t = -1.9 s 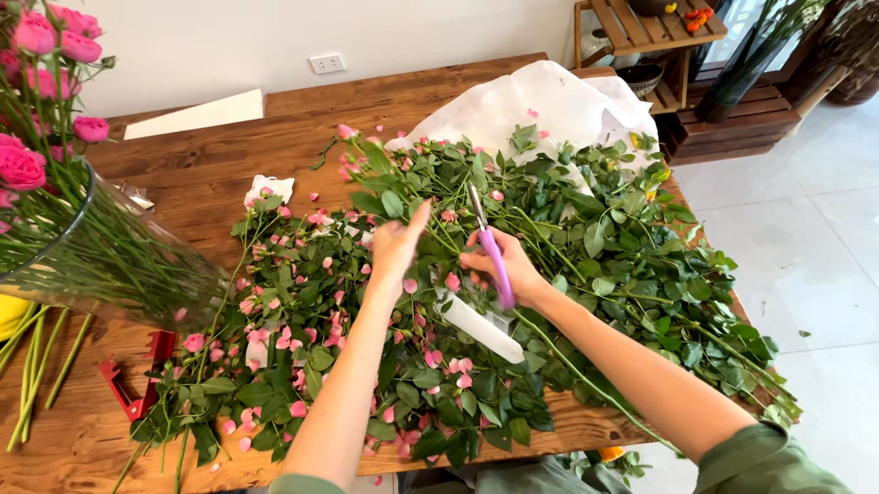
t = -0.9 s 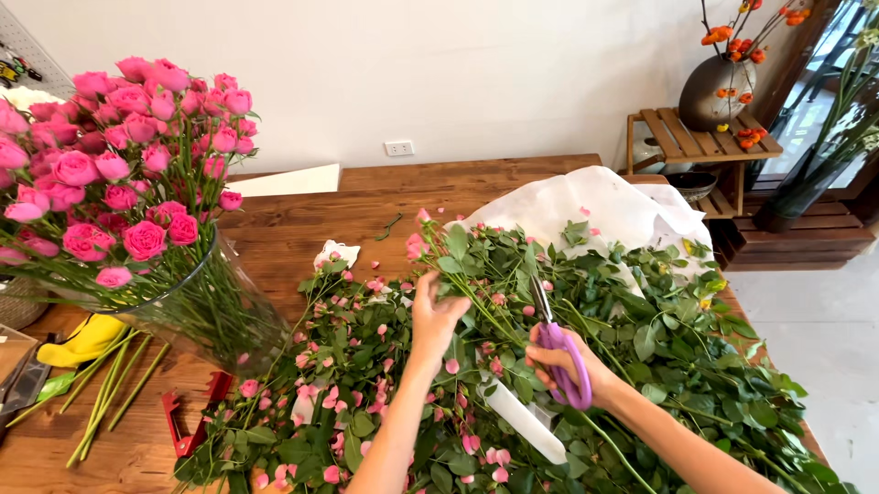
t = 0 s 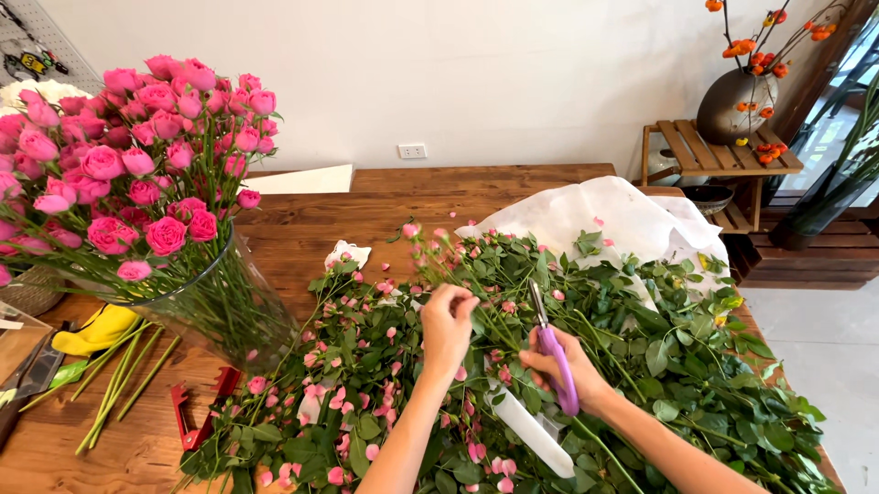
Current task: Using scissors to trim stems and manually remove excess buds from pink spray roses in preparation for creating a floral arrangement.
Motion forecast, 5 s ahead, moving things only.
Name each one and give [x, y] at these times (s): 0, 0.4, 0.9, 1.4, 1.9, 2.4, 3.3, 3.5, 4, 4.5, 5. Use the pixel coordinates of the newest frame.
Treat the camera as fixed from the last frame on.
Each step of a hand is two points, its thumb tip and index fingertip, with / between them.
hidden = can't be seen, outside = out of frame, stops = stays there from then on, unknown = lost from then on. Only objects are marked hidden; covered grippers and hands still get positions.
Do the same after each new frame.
purple-handled scissors: [549, 342] [563, 340] [553, 332] [612, 349] [622, 440] [626, 367] [550, 369] [557, 363] [564, 357] [566, 361] [568, 366]
pink spray rose stem: [508, 343] [518, 339] [515, 331] [436, 318] [429, 316] [415, 311] [442, 365] [447, 361] [448, 357] [449, 356] [430, 351]
left hand: [475, 300]/[476, 301] [451, 304]/[436, 284] [494, 324]/[491, 312] [387, 255]/[396, 265] [375, 271]/[384, 279] [420, 260]/[434, 269] [451, 364]/[461, 352] [456, 363]/[464, 350] [461, 359]/[470, 346] [462, 357]/[473, 346] [445, 352]/[459, 344]
right hand: [521, 355]/[531, 353] [533, 357]/[544, 355] [523, 346]/[536, 334] [588, 356]/[585, 366] [604, 422]/[603, 463] [597, 365]/[598, 383] [555, 334]/[532, 386] [565, 329]/[541, 385] [574, 319]/[544, 373] [569, 319]/[546, 375] [559, 334]/[559, 383]

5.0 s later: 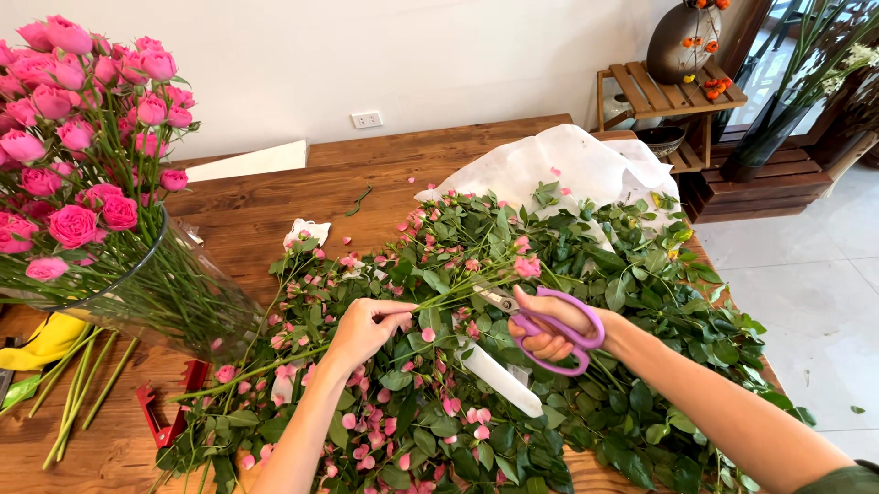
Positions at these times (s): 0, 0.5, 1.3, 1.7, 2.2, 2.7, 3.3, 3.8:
purple-handled scissors: [527, 314] [516, 306] [519, 286] [518, 301] [507, 282] [515, 278] [525, 279] [526, 279]
left hand: [406, 317]/[419, 307] [405, 307]/[411, 296] [419, 303]/[426, 295] [407, 302]/[415, 295] [401, 301]/[422, 293] [414, 300]/[420, 293] [405, 298]/[411, 303] [407, 298]/[414, 306]
right hand: [516, 285]/[520, 332] [520, 275]/[501, 328] [536, 250]/[495, 301] [532, 267]/[498, 322] [521, 247]/[483, 297] [532, 245]/[491, 290] [545, 243]/[503, 291] [549, 242]/[506, 290]

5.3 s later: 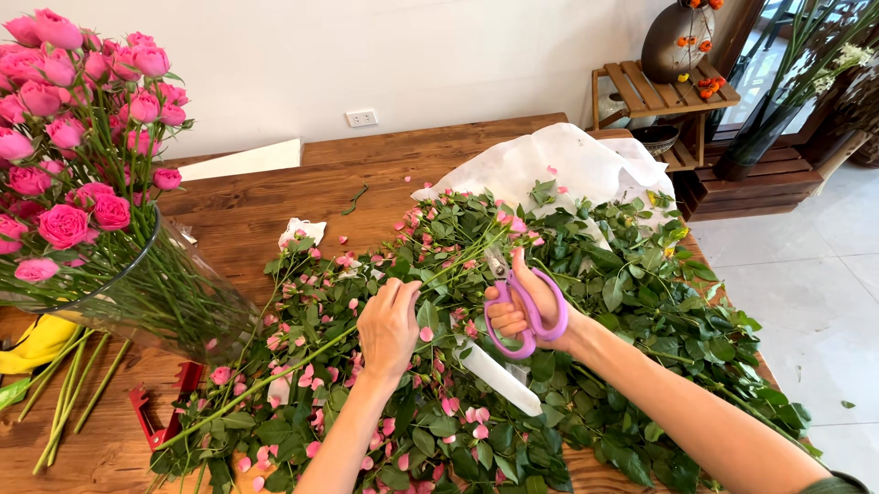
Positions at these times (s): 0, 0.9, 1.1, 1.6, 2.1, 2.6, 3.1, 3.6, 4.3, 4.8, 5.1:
purple-handled scissors: [510, 285] [519, 291] [516, 289] [515, 266] [442, 290] outside outside outside [272, 477] [288, 468] [304, 452]
pink spray rose stem: [385, 310] [382, 309] [385, 315] [379, 319] [349, 378] outside outside outside outside outside [233, 492]
left hand: [415, 292]/[417, 292] [399, 303]/[403, 300] [396, 302]/[404, 302] [385, 311]/[403, 314] [348, 406]/[362, 415] outside outside outside outside/[210, 470] [218, 484]/[209, 473] [212, 475]/[222, 478]
right hand: [526, 250]/[494, 296] [538, 256]/[502, 305] [533, 256]/[499, 305] [481, 272]/[491, 274] [405, 311]/[413, 292] outside outside outside/[226, 486] [223, 491]/[246, 474] [237, 474]/[263, 462] [257, 455]/[278, 446]

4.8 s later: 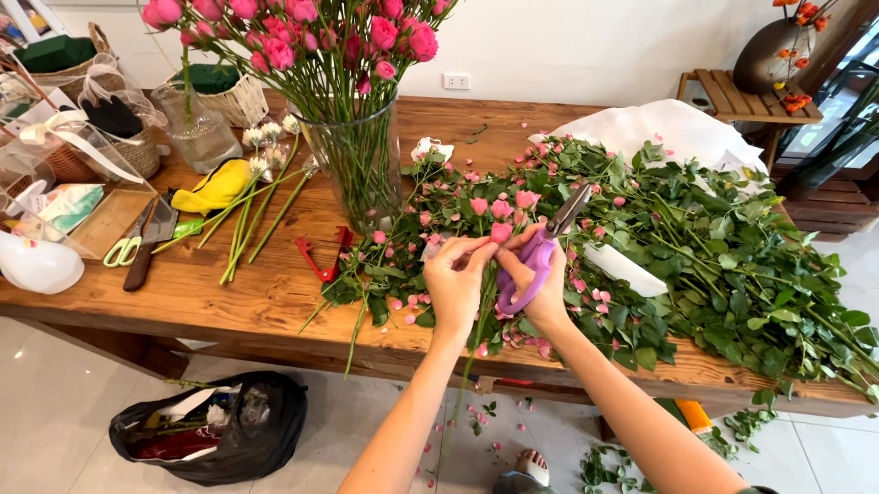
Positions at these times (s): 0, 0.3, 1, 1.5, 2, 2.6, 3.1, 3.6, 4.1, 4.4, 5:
purple-handled scissors: [540, 247] [548, 242] [527, 247] [530, 254] [542, 256] [531, 267] [535, 261] [538, 258] [528, 254] [548, 237] [542, 231]
pink spray rose stem: [492, 268] [493, 260] [508, 267] [512, 277] [516, 279] [500, 284] [509, 280] [494, 285] [485, 282] [492, 271] [495, 263]
left hand: [496, 245]/[492, 236] [490, 240]/[496, 243] [516, 240]/[506, 235] [508, 262]/[508, 261] [448, 244]/[445, 233] [488, 279]/[511, 252] [507, 268]/[496, 273] [485, 270]/[488, 256] [486, 269]/[482, 260] [497, 267]/[496, 256] [498, 243]/[493, 224]
right hand: [496, 249]/[520, 242] [507, 242]/[527, 236] [490, 260]/[506, 241] [504, 269]/[511, 254] [504, 268]/[521, 251] [495, 279]/[511, 263] [502, 271]/[516, 259] [494, 277]/[513, 260] [491, 294]/[499, 270] [502, 257]/[522, 241] [498, 246]/[518, 231]

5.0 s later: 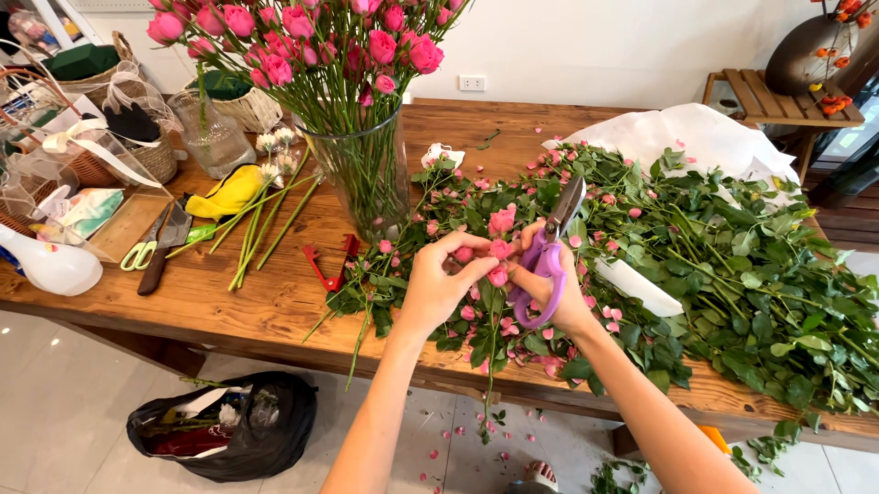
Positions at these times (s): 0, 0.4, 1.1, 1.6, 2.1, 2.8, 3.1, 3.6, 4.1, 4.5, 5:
purple-handled scissors: [545, 248] [548, 250] [546, 248] [549, 248] [569, 238] [557, 246] [552, 247] [569, 233] [565, 234] [561, 232] [578, 228]
pink spray rose stem: [494, 281] [499, 281] [503, 272] [506, 273] [511, 272] [511, 276] [507, 277] [500, 276] [502, 277] [501, 269] [513, 268]
left hand: [498, 262]/[492, 242] [502, 255]/[496, 246] [501, 256]/[499, 254] [502, 254]/[495, 247] [495, 242]/[496, 248] [505, 252]/[506, 242] [479, 235]/[478, 218] [511, 244]/[507, 224] [491, 217]/[493, 215] [519, 237]/[511, 227] [488, 211]/[475, 223]
right hand: [499, 264]/[520, 248] [500, 264]/[527, 250] [502, 257]/[527, 244] [505, 258]/[527, 243] [526, 255]/[542, 241] [513, 273]/[531, 251] [510, 275]/[528, 252] [520, 250]/[544, 237] [519, 250]/[536, 237] [513, 243]/[536, 232] [524, 238]/[550, 227]

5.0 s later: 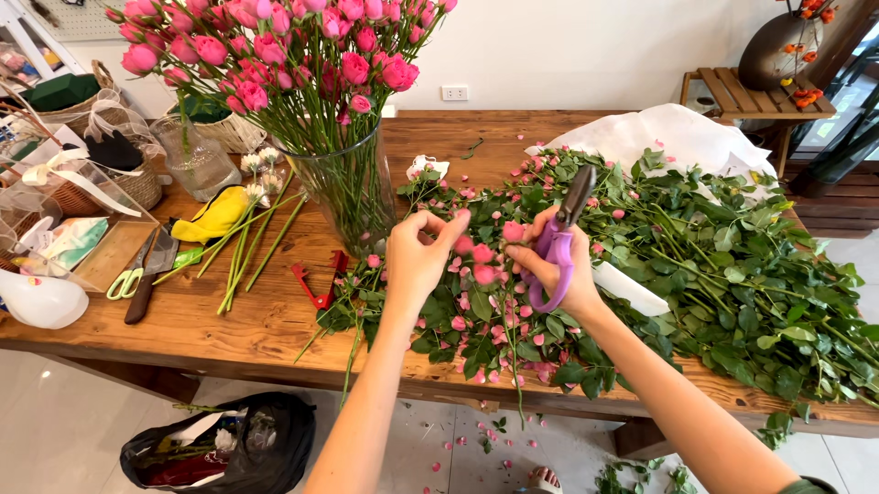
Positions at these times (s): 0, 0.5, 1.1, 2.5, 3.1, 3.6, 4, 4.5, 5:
purple-handled scissors: [558, 236] [538, 238] [542, 250] [554, 239] [545, 234] [530, 230] [543, 235] [533, 240] [534, 246]
left hand: [469, 224]/[457, 236] [500, 236]/[490, 239] [485, 226]/[485, 222] [470, 264]/[481, 241] [504, 253]/[506, 234] [483, 241]/[479, 227] [478, 232]/[483, 229] [483, 240]/[481, 221] [480, 250]/[474, 211]
right hand: [506, 249]/[531, 237] [497, 247]/[516, 236] [500, 264]/[515, 238] [518, 270]/[519, 243] [510, 250]/[522, 232] [497, 258]/[508, 236] [507, 264]/[519, 242] [490, 261]/[509, 246] [491, 259]/[512, 247]

